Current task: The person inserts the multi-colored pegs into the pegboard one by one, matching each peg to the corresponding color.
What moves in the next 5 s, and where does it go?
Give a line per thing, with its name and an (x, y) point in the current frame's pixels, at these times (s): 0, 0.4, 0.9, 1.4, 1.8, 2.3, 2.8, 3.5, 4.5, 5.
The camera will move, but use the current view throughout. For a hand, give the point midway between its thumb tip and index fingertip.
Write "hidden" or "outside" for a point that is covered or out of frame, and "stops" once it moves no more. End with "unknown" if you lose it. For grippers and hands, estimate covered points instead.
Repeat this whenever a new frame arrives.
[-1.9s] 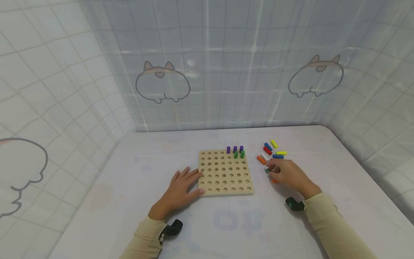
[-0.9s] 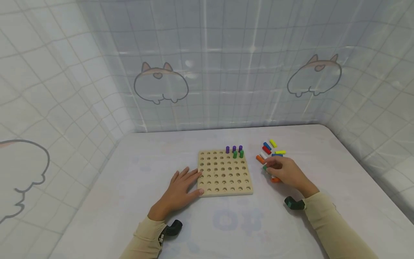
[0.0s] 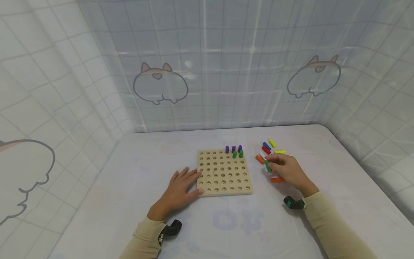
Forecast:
green peg: (268, 166) (268, 164) (262, 154) (251, 150) (247, 147) (241, 147) (237, 146) (232, 148) (230, 148) (229, 150)
right hand: (262, 163) (263, 160) (258, 150) (248, 146) (243, 143) (237, 143) (232, 144) (227, 146) (224, 147) (222, 150)

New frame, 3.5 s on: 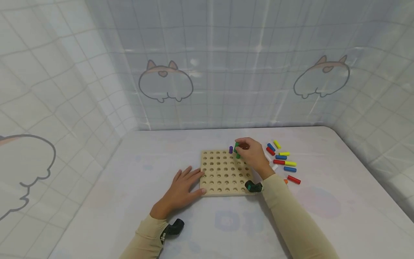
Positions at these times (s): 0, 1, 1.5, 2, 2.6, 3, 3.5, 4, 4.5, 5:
right hand: (231, 145) (228, 146) (226, 149) (226, 151) (225, 151) (225, 152) (227, 151) (236, 146) (250, 147) (268, 156)

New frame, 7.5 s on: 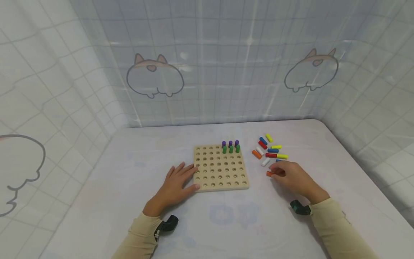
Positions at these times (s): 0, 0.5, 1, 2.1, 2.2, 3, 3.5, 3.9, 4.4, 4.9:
orange peg: (272, 173) (270, 174) (268, 173) (265, 168) (265, 166) (261, 159) (257, 156) (254, 154) (249, 153) (244, 152)
right hand: (265, 176) (264, 177) (262, 175) (259, 165) (259, 163) (257, 154) (253, 153) (249, 151) (244, 151) (239, 151)

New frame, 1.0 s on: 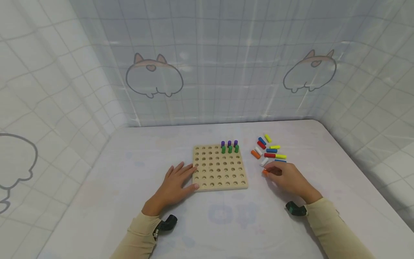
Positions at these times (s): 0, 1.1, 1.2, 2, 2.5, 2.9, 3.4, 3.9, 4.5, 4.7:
orange peg: (267, 173) (264, 168) (263, 166) (260, 159) (256, 156) (253, 154) (248, 153) (243, 152) (240, 153) (239, 152)
right hand: (261, 174) (258, 164) (258, 163) (255, 154) (251, 153) (248, 151) (243, 151) (238, 151) stops

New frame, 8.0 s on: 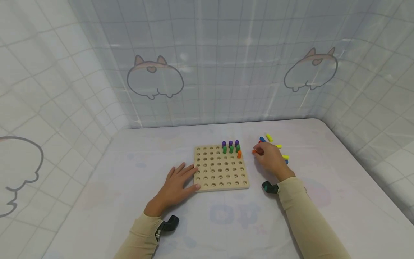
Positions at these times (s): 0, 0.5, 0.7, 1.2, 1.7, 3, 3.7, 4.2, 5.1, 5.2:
orange peg: (256, 153) (255, 153) (254, 152) (254, 150) (251, 149) (245, 147) (243, 145) (241, 146) (237, 149) (237, 149)
right hand: (250, 153) (249, 154) (249, 153) (249, 147) (246, 147) (241, 145) (239, 143) (235, 143) (231, 148) (230, 148)

